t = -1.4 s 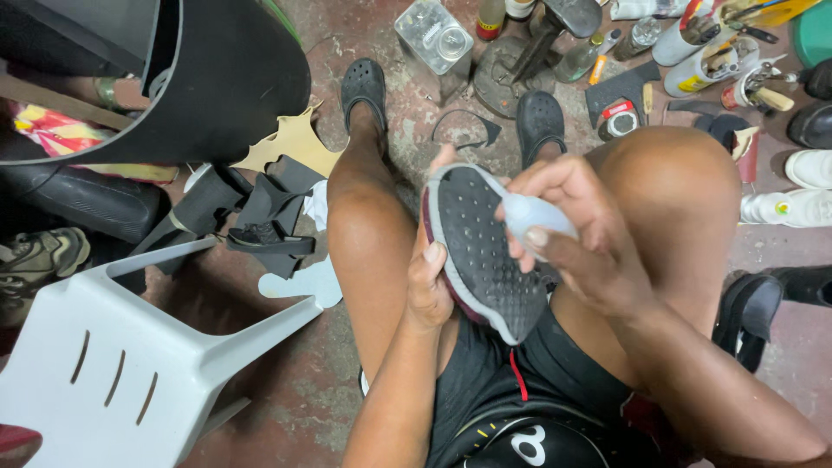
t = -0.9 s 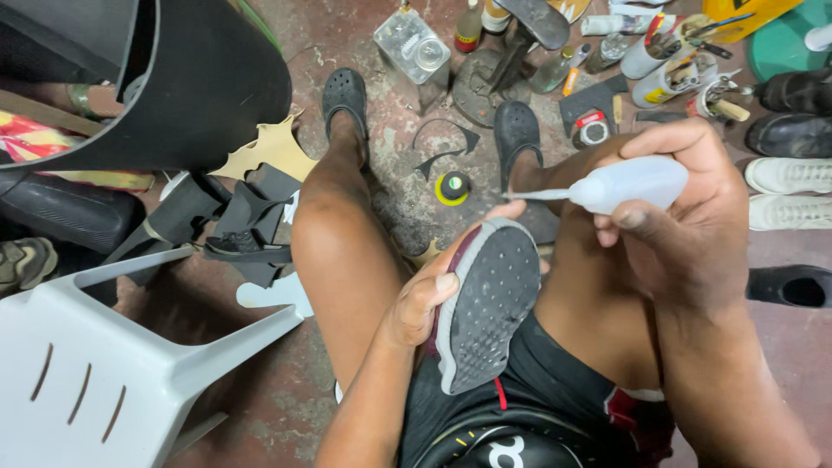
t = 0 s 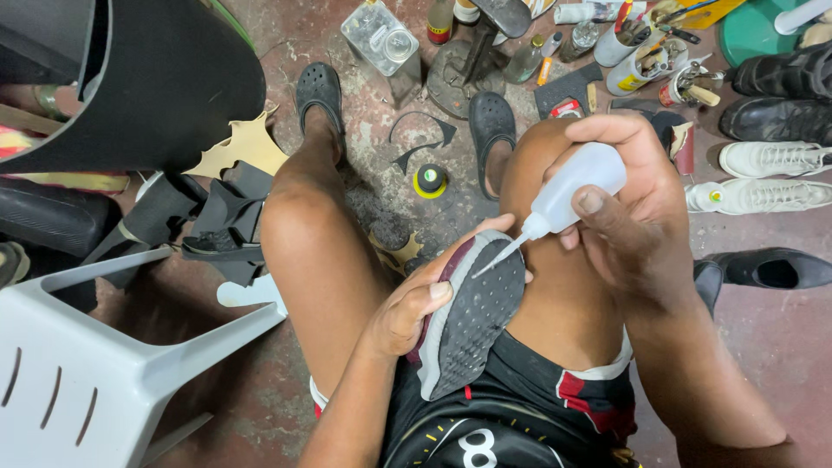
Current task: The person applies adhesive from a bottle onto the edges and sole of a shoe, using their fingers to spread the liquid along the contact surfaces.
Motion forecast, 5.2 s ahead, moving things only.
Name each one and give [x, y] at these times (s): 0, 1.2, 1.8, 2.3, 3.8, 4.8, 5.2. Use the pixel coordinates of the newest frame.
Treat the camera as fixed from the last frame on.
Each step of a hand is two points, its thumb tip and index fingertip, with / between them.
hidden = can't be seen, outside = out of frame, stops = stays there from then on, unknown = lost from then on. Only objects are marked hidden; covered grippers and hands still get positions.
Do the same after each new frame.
maroon sneaker with gray and black sole: [468, 312] [463, 311] [466, 307] [471, 309] [446, 271] [439, 261] [432, 258]
translucent glue bottle with long nozzle: [576, 189] [529, 200] [535, 190] [558, 170] [497, 235] [474, 239] [465, 237]
left hand: [443, 289]/[505, 222] [442, 273]/[500, 225] [448, 274]/[498, 225] [445, 282]/[505, 229] [411, 231]/[416, 174] [401, 223]/[402, 178] [394, 224]/[396, 178]
right hand: [583, 192]/[581, 140] [516, 207]/[529, 148] [516, 195]/[536, 132] [540, 175]/[562, 117] [463, 245]/[475, 220] [440, 237]/[457, 221] [432, 236]/[447, 218]

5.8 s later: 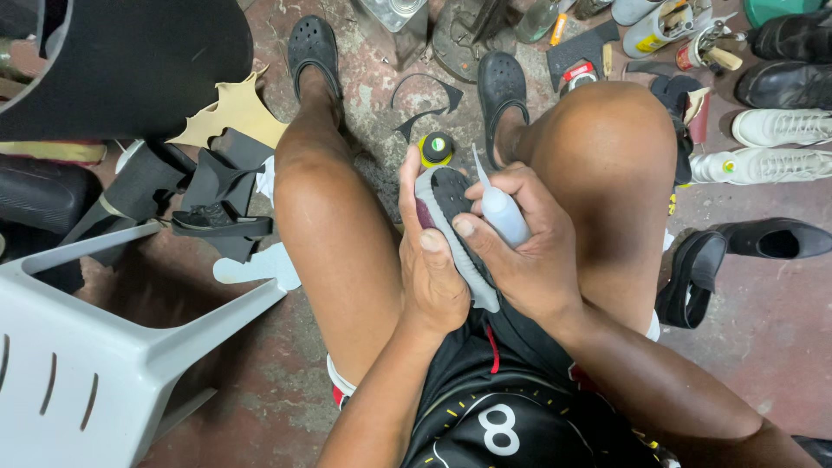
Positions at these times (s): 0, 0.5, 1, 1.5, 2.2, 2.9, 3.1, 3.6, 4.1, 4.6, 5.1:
maroon sneaker with gray and black sole: [454, 234] [453, 228] [456, 236] [470, 237] [484, 233] [494, 235] [497, 236] [483, 253] [483, 291] [487, 299] [489, 297]
translucent glue bottle with long nozzle: [503, 214] [505, 225] [506, 225] [539, 222] [550, 228] [552, 223] [554, 222] [594, 208] [629, 155] [599, 162] [596, 170]
left hand: [423, 237]/[407, 149] [433, 255]/[411, 158] [439, 263]/[423, 163] [475, 264]/[452, 170] [494, 262]/[471, 173] [505, 264]/[484, 176] [504, 265]/[485, 176] [447, 255]/[469, 168] [438, 263]/[513, 205] [446, 264]/[526, 225] [453, 262]/[526, 223]
right hand: [459, 221]/[475, 198] [466, 229]/[477, 209] [463, 237]/[478, 218] [488, 233]/[494, 217] [502, 235]/[511, 217] [517, 240]/[518, 219] [518, 235]/[520, 219] [583, 226]/[582, 195] [624, 181]/[619, 134] [602, 163]/[588, 105] [584, 176]/[584, 113]

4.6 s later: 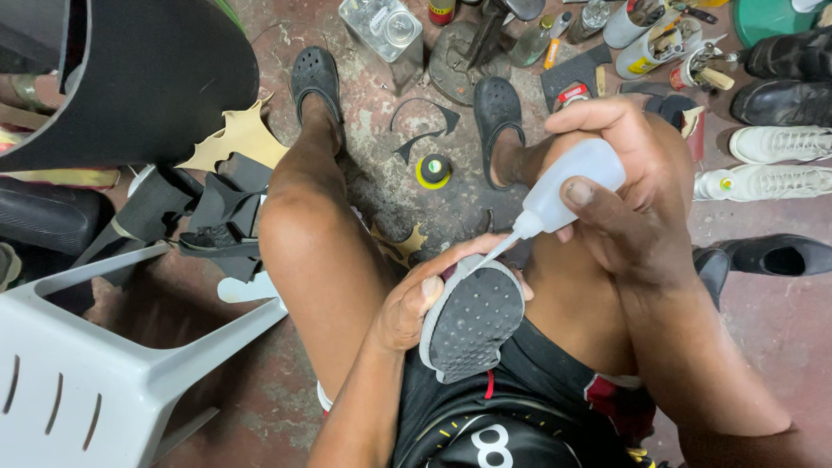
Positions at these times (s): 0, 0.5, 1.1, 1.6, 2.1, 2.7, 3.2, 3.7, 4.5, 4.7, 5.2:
maroon sneaker with gray and black sole: [472, 316] [474, 314] [476, 312] [475, 311] [457, 302] [445, 266] [445, 250] [440, 237] [451, 242] [419, 249] [415, 292]
translucent glue bottle with long nozzle: [572, 186] [571, 193] [567, 192] [567, 191] [581, 207] [495, 236] [490, 223] [474, 231] [497, 216] [516, 207] [486, 262]
left hand: [429, 283]/[511, 244] [436, 281]/[512, 242] [436, 280]/[510, 242] [438, 278]/[512, 240] [403, 260]/[477, 213] [401, 239]/[426, 177] [414, 226]/[423, 172] [413, 221]/[414, 170] [479, 263]/[430, 180] [428, 262]/[398, 191] [371, 278]/[351, 234]
right hand: [572, 188]/[562, 133] [558, 200]/[559, 140] [547, 200]/[555, 140] [544, 198]/[555, 136] [583, 206]/[586, 175] [452, 243]/[468, 231] [449, 233]/[461, 226] [443, 226]/[458, 218] [464, 215]/[462, 217] [469, 226]/[482, 211] [438, 305]/[451, 265]

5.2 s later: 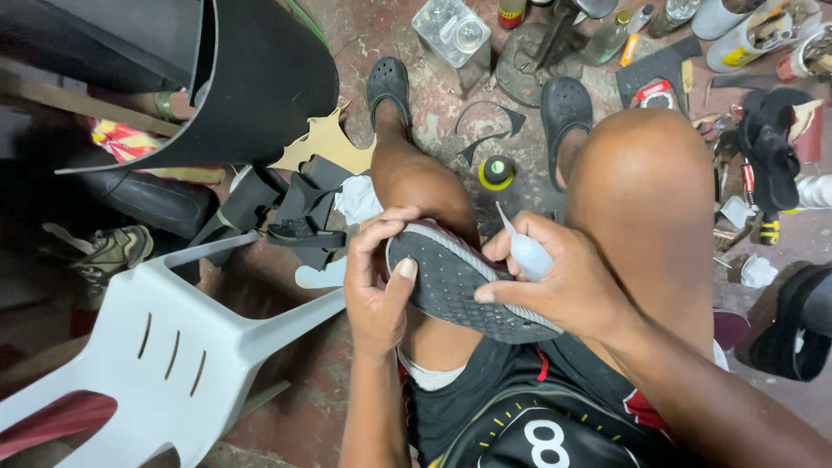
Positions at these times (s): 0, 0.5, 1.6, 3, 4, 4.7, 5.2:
maroon sneaker with gray and black sole: [458, 279] [453, 276] [469, 293] [437, 287] [460, 281] [537, 266] [532, 260]
translucent glue bottle with long nozzle: [529, 255] [516, 248] [498, 233] [554, 252] [555, 235] [664, 208] [578, 165]
left hand: [416, 263]/[400, 222] [430, 283]/[393, 229] [445, 319]/[439, 272] [446, 329]/[426, 249] [472, 339]/[476, 255] [557, 343]/[468, 227] [576, 314]/[486, 253]
right hand: [480, 294]/[494, 257] [468, 293]/[482, 255] [457, 258]/[468, 245] [525, 265]/[508, 247] [528, 249]/[503, 240] [599, 208]/[605, 187] [527, 169]/[541, 162]

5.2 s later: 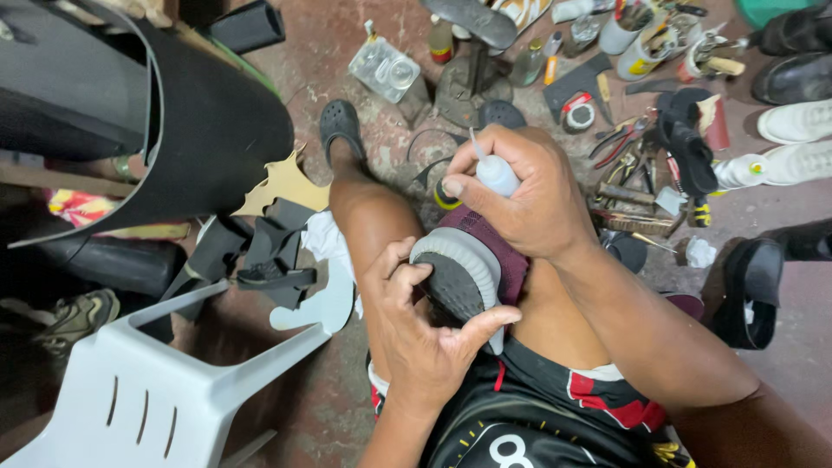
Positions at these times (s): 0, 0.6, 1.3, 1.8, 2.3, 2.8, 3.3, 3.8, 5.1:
maroon sneaker with gray and black sole: [468, 266] [466, 274] [472, 271] [477, 269] [478, 275] [484, 268] [488, 258] stops
translucent glue bottle with long nozzle: [497, 174] [481, 180] [488, 175] [492, 174] [531, 168] [634, 226] [629, 277] [648, 275] [643, 273]
left hand: [518, 313]/[420, 265] [506, 312]/[422, 255] [512, 310]/[428, 258] [516, 307]/[433, 259] [524, 329]/[412, 276] [541, 310]/[438, 279] [552, 305]/[466, 267] [553, 304]/[463, 262] [551, 300]/[452, 247]
right hand: [451, 183]/[464, 175] [436, 191]/[451, 181] [445, 184]/[456, 177] [448, 185]/[460, 180] [516, 184]/[525, 148] [638, 223]/[627, 204] [618, 291]/[633, 249] [630, 290]/[676, 248] [623, 287]/[675, 236]

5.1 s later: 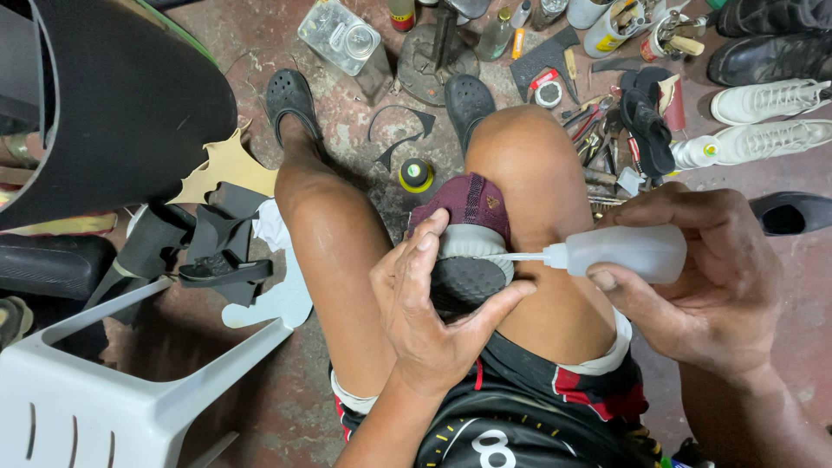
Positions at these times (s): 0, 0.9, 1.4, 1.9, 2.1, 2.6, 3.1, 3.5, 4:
maroon sneaker with gray and black sole: [465, 242] [478, 238] [481, 239] [483, 238] [483, 237] [473, 243] [465, 256] stops
translucent glue bottle with long nozzle: [621, 254] [638, 242] [624, 242] [628, 241] [628, 239] [608, 230] [548, 242] stops
left hand: [528, 285]/[426, 235] [537, 281]/[440, 223] [538, 277]/[445, 226] [539, 278]/[447, 226] [540, 277]/[447, 223] [530, 277]/[414, 210] [454, 266]/[447, 218] [451, 266]/[453, 227] [456, 271]/[449, 229]
right hand: [601, 269]/[654, 214] [621, 252]/[662, 199] [603, 254]/[654, 205] [609, 254]/[660, 199] [608, 254]/[658, 199] [595, 248]/[618, 213] [508, 272]/[533, 215] [507, 275]/[530, 221] [508, 280]/[528, 227]

